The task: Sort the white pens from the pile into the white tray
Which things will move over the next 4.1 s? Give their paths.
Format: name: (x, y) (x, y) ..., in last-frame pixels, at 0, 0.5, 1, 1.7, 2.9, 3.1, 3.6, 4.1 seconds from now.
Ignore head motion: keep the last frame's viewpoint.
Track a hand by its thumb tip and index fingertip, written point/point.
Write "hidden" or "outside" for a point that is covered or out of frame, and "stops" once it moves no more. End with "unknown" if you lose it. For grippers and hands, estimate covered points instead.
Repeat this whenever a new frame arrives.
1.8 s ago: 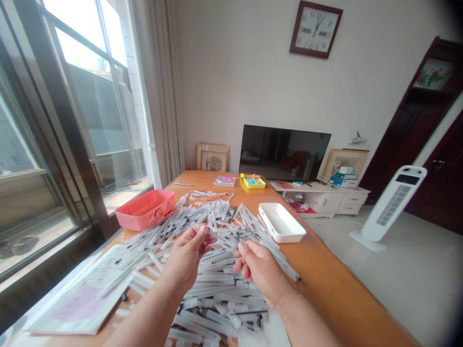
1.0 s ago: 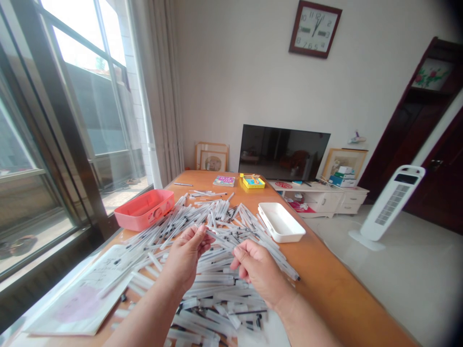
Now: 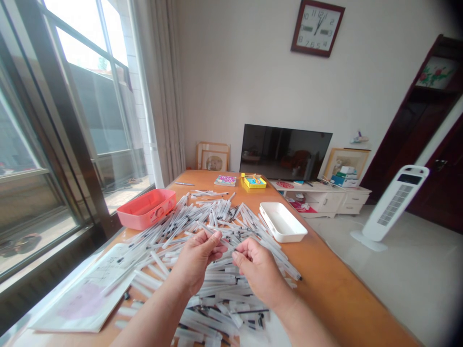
translucent white pen barrel: (216, 238) (204, 231) (181, 226) hidden hidden hidden hidden hidden
left hand: (221, 233)/(220, 239) (213, 228)/(209, 240) (195, 221)/(193, 229) (214, 248)/(219, 245) (186, 223)/(187, 221) (190, 223)/(193, 221) (192, 215)/(196, 212) (202, 208)/(201, 208)
right hand: (235, 253)/(237, 255) (243, 256)/(241, 251) (248, 256)/(245, 260) (242, 256)/(239, 256) (242, 249)/(241, 254) stops

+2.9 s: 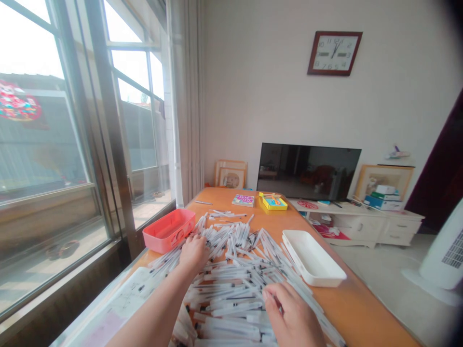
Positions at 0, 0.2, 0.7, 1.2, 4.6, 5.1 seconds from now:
left hand: (206, 248)/(206, 247) (209, 248)/(212, 246) (211, 240)/(216, 236) (221, 232)/(220, 231) (249, 243)/(252, 243) (243, 234)/(244, 235)
right hand: (269, 295)/(266, 300) (268, 295)/(266, 301) (268, 295)/(265, 299) (270, 295)/(267, 297) (274, 293)/(268, 286) (276, 289)/(269, 282)

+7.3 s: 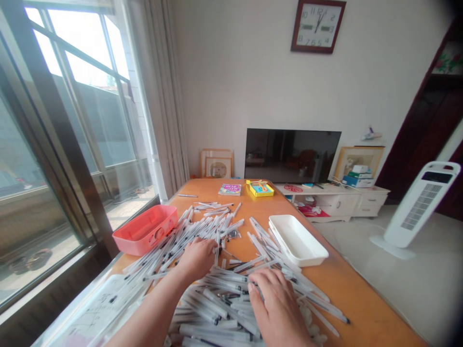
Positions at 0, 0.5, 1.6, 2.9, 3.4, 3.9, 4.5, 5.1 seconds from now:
pile of white pens and parts: (223, 291) (222, 291) (232, 284) (242, 269) (235, 284) (228, 299) (227, 303) (221, 300)
translucent white pen piece: hidden hidden (244, 212) (262, 219) (254, 185) (242, 187) (205, 271) hidden
left hand: (210, 254)/(218, 252) (224, 253)/(229, 254) (237, 221)/(239, 219) (259, 222)/(262, 222) (255, 194)/(255, 192) (243, 200)/(244, 196) (211, 272)/(212, 265) (206, 276)/(211, 265)
right hand: (256, 288)/(250, 286) (239, 321)/(235, 300) (243, 309)/(241, 304) (221, 338)/(224, 314) unknown

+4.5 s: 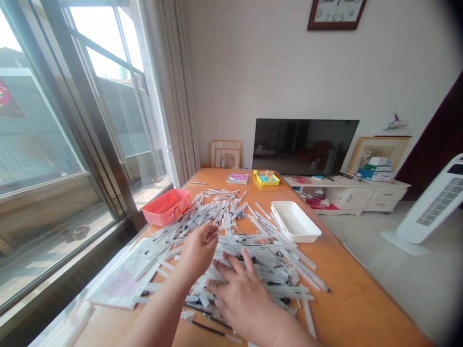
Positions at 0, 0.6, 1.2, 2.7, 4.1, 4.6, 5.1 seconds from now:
pile of white pens and parts: (230, 255) (226, 255) (222, 258) (225, 271) (225, 271) (224, 260) (224, 253)
left hand: (218, 235)/(219, 231) (215, 238)/(218, 232) (219, 246)/(225, 242) (95, 320)/(105, 312) (207, 247)/(204, 235) (235, 278)/(227, 246) (237, 259)/(227, 239)
right hand: (214, 303)/(208, 288) (230, 276)/(224, 263) (246, 254)/(239, 241) outside (294, 247)/(290, 236) (250, 292)/(252, 257) (247, 265)/(250, 241)

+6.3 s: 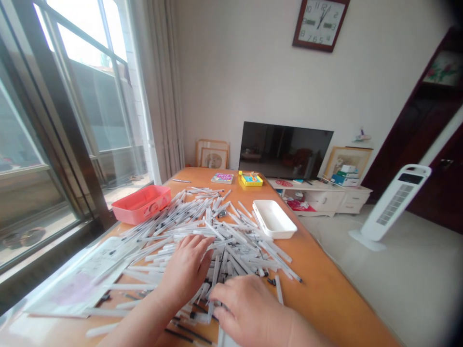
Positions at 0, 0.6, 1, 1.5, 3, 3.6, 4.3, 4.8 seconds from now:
thin black ink refill: hidden hidden hidden hidden hidden (229, 273) (263, 220) (253, 230)
left hand: (211, 252)/(219, 241) (212, 254)/(220, 246) (212, 258)/(219, 258) (213, 262)/(219, 263) (205, 225)/(208, 222) (209, 229)/(211, 225) (223, 248)/(224, 247) (226, 250)/(228, 251)
right hand: (220, 309)/(219, 307) (257, 256)/(251, 256) (254, 272)/(251, 274) (245, 269)/(248, 273) (226, 302)/(219, 303) (231, 274)/(225, 276) (260, 220)/(263, 221) (256, 229)/(258, 230)

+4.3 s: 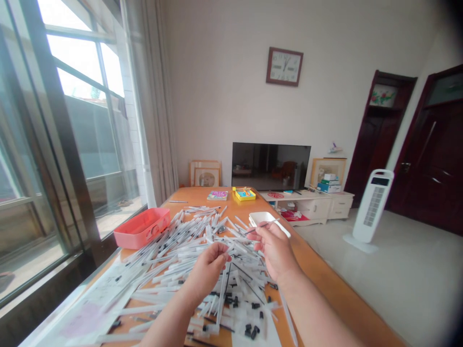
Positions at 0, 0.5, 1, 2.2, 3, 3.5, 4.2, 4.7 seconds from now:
pile of white pens and parts: (206, 258) (206, 258) (206, 258) (206, 258) (206, 258) (204, 263) (211, 251) (208, 244)
thin black ink refill: (260, 227) (253, 237) (243, 250) hidden hidden hidden hidden hidden
left hand: (229, 257)/(230, 257) (232, 259)/(233, 261) (235, 261)/(237, 265) (232, 257)/(232, 260) (230, 256)/(230, 259) (218, 244)/(218, 245) (209, 242)/(210, 237) (204, 240)/(204, 235)
right hand: (258, 227)/(261, 229) (256, 236)/(257, 237) (245, 245)/(245, 246) (258, 276)/(253, 277) (261, 299)/(258, 298) outside/(218, 289) (215, 299)/(215, 268) (214, 268)/(215, 247)

